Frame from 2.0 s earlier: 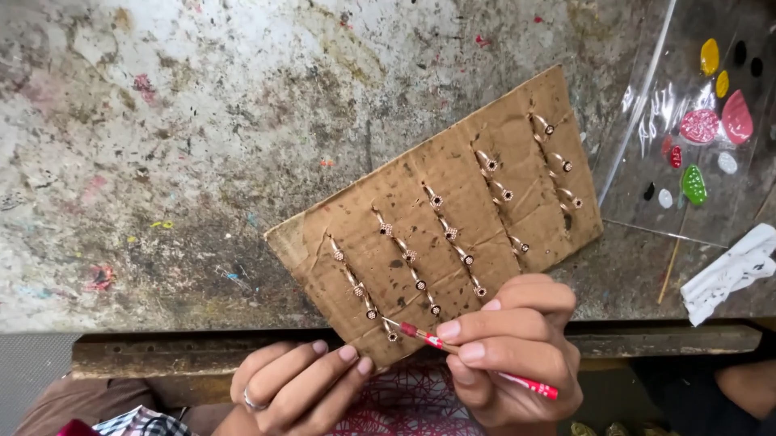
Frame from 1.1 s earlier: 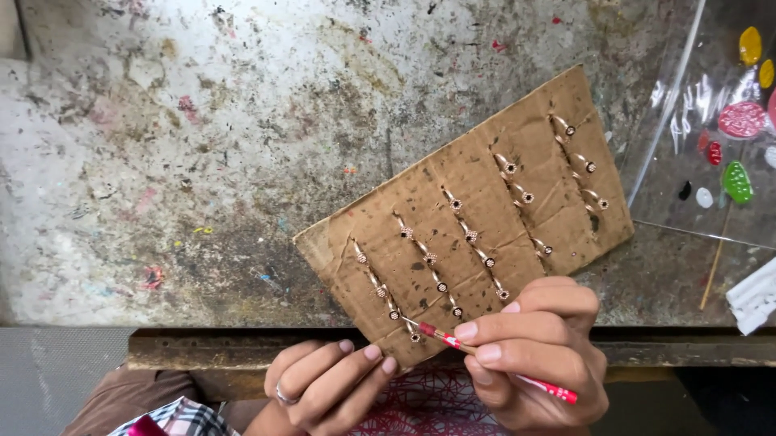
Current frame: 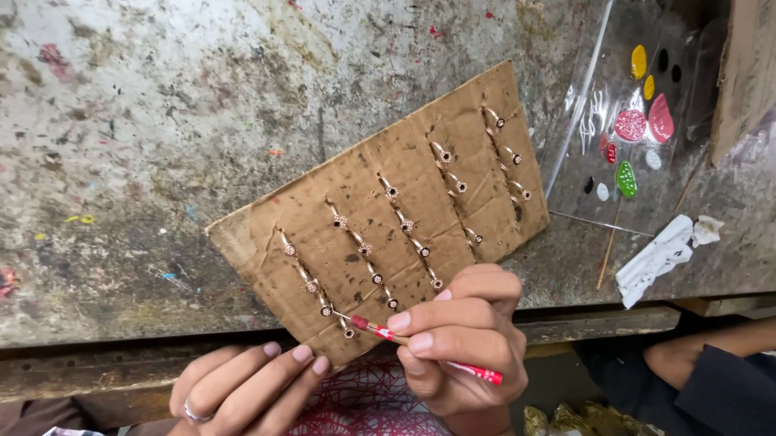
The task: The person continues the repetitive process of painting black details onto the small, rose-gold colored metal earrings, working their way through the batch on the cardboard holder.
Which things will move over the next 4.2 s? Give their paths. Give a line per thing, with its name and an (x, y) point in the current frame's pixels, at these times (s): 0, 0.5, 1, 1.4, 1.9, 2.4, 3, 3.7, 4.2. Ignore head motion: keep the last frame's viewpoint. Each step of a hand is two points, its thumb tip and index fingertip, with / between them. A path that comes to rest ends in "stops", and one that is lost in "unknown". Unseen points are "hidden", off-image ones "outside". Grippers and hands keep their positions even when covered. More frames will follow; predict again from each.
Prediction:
red fine-tipped painting tool: (420, 346) (405, 348) (431, 365) (423, 373) (430, 374) (441, 372) (467, 366) (470, 372) (464, 366)
cardboard holder with rows of jewelry: (395, 216) (384, 218) (413, 216) (403, 226) (406, 227) (410, 227) (412, 223) (400, 222) (401, 222)
left hand: (306, 365)/(321, 363) (298, 366)/(312, 363) (310, 373)/(323, 374) (309, 375)/(316, 377) (312, 378)/(322, 380) (324, 370)/(325, 376) (317, 371)/(325, 370) (305, 361)/(321, 369) (307, 374)/(322, 367)
right hand: (409, 353)/(420, 344) (397, 355)/(406, 345) (421, 371)/(426, 358) (413, 385)/(422, 367) (418, 382)/(424, 368) (431, 381)/(436, 367) (459, 373)/(467, 362) (463, 381)/(467, 363) (455, 374)/(462, 360)

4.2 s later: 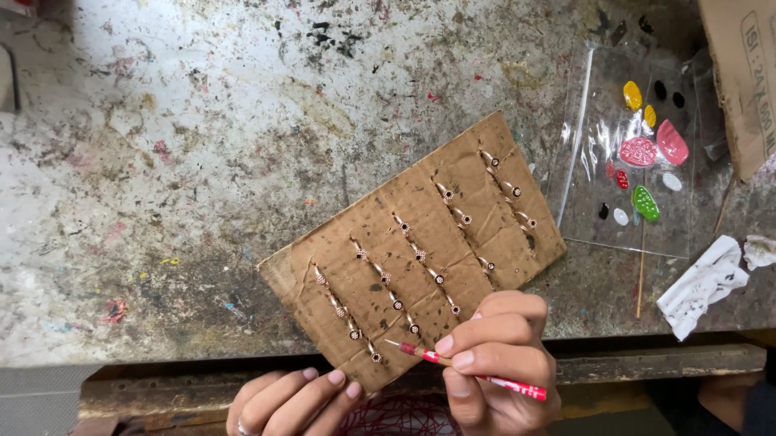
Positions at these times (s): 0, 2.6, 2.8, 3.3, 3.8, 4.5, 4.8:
red fine-tipped painting tool: (466, 368) (712, 265) (708, 264) (707, 267) (564, 384) (486, 385) (481, 382)
cardboard holder with rows of jewelry: (420, 254) (417, 266) (418, 266) (423, 266) (452, 261) (452, 268) (455, 268)
left hand: (342, 391)/(354, 385) (348, 389)/(350, 388) (347, 384)/(343, 386) (350, 381)/(335, 382) (366, 388)/(372, 391) (368, 400)/(380, 405) (370, 401)/(380, 409)
right hand: (456, 372)/(466, 365) (702, 250)/(713, 259) (697, 251)/(707, 259) (702, 254)/(706, 263) (549, 374)/(584, 382) (469, 380)/(480, 374) (465, 377)/(473, 375)

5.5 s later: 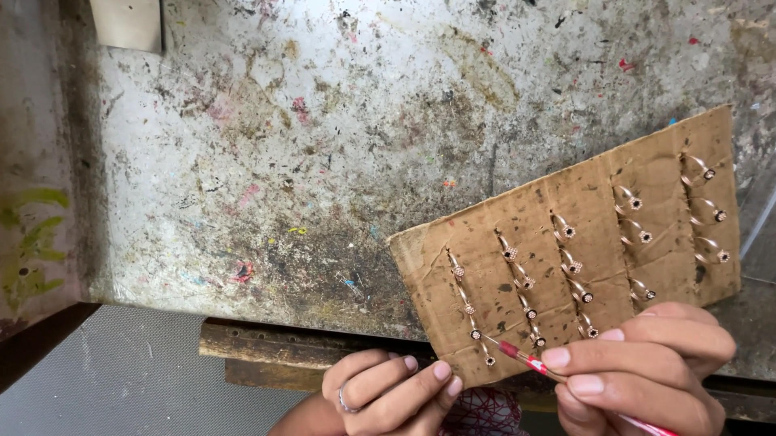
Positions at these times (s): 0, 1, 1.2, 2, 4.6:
red fine-tipped painting tool: (587, 390) (570, 387) (569, 387) (572, 391) outside
cardboard holder with rows of jewelry: (569, 253) (565, 256) (565, 256) (566, 259) (515, 265)
left hand: (444, 384)/(458, 388) (446, 380)/(457, 388) (448, 380)/(458, 388) (447, 383)/(458, 391) (427, 384)/(420, 384)
right hand: (574, 386)/(589, 384) (582, 381)/(591, 389) (590, 367)/(590, 389) (588, 377)/(591, 392) outside

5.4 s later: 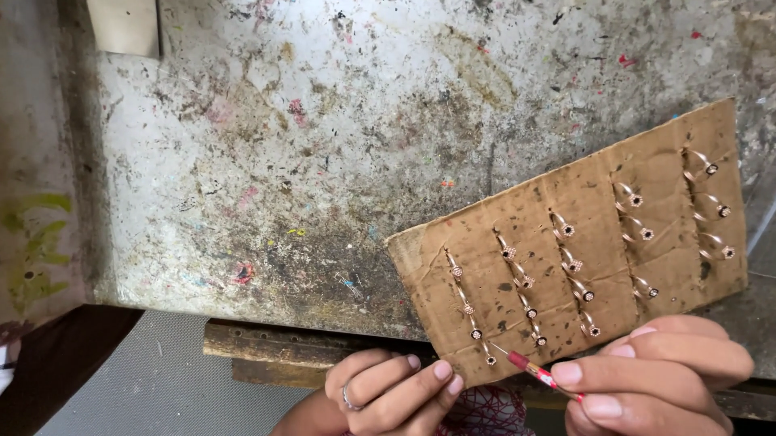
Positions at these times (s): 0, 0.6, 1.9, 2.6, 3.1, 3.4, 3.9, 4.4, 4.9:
red fine-tipped painting tool: (584, 401) (568, 393) (563, 390) (563, 388) (573, 390) (619, 407) (607, 396) (591, 409) (595, 412)
cardboard holder with rows of jewelry: (570, 252) (568, 250) (572, 253) (574, 253) (574, 250) (564, 237) (550, 217) (551, 216) (567, 219)
left hand: (446, 383)/(456, 386) (444, 378)/(455, 382) (440, 381)/(457, 383) (437, 379)/(457, 382) (439, 379)/(457, 381) (439, 367)/(450, 368) (458, 356)/(445, 370) (468, 382)/(474, 373) (461, 349)/(389, 241)
right hand: (588, 404)/(603, 402) (581, 395)/(581, 405) (586, 402)/(570, 403) (592, 393)/(566, 402) (600, 391)/(590, 405) (629, 342)/(638, 402) (581, 410)/(606, 418) (542, 408)/outside (492, 389)/(594, 419)

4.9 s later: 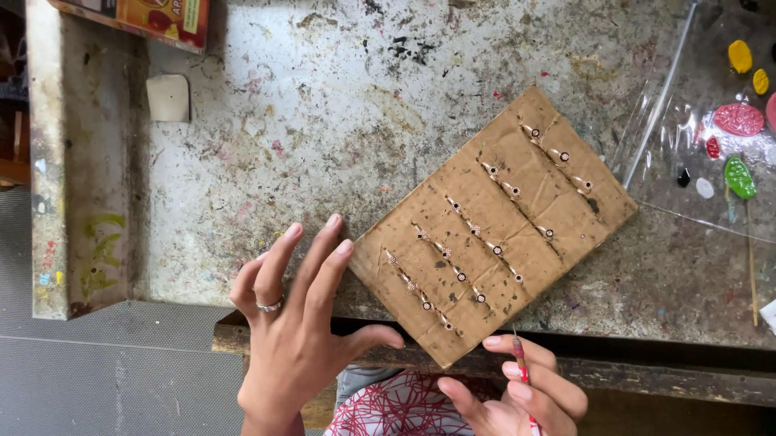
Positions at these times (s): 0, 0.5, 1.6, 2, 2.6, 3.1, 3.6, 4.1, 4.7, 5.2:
red fine-tipped painting tool: (527, 388) (534, 387) (579, 358) outside (767, 168) (752, 200) (531, 337) (520, 340) stops
cardboard holder with rows of jewelry: (489, 228) (478, 226) (431, 216) (433, 210) (443, 214) (449, 201) (446, 182) stops
left hand: (413, 340)/(343, 249) (403, 331)/(334, 272) (389, 340)/(324, 311) (396, 330)/(332, 304) (399, 343)/(339, 315) (401, 328)/(346, 318) (390, 318)/(355, 309) stops
right hand: (447, 379)/(521, 390) (457, 374)/(527, 385) (553, 354)/(569, 335) (758, 200)/outside (741, 152)/(764, 156) (760, 216)/(760, 214) (530, 331)/(554, 338) (522, 339)/(542, 342) stops

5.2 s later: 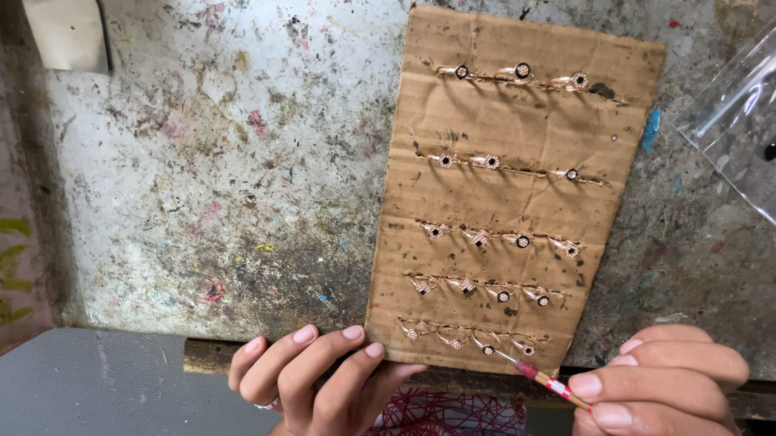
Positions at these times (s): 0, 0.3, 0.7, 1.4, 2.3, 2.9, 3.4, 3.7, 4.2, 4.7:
red fine-tipped painting tool: (581, 403) (580, 404) (580, 405) (579, 405) (575, 407) (570, 407) (583, 408) (612, 420) (628, 405) (647, 370)
cardboard holder with rows of jewelry: (506, 200) (506, 200) (506, 200) (506, 200) (506, 200) (506, 200) (506, 200) (506, 200) (498, 209) (447, 218)
left hand: (417, 366)/(373, 353) (414, 366)/(373, 353) (416, 366)/(373, 352) (415, 366)/(372, 354) (415, 362)/(371, 352) (414, 361)/(372, 349) (415, 362)/(371, 352) (412, 364)/(374, 352) (381, 361)/(391, 360) (417, 390)/(427, 389)
right hand: (590, 412)/(609, 415) (592, 414)/(604, 416) (589, 411)/(603, 417) (585, 410)/(599, 417) (585, 418)/(591, 422) (582, 419)/(585, 424) (605, 370)/(610, 425) (637, 360)/(640, 424) (545, 375)/(589, 396) (578, 342)/(607, 360)

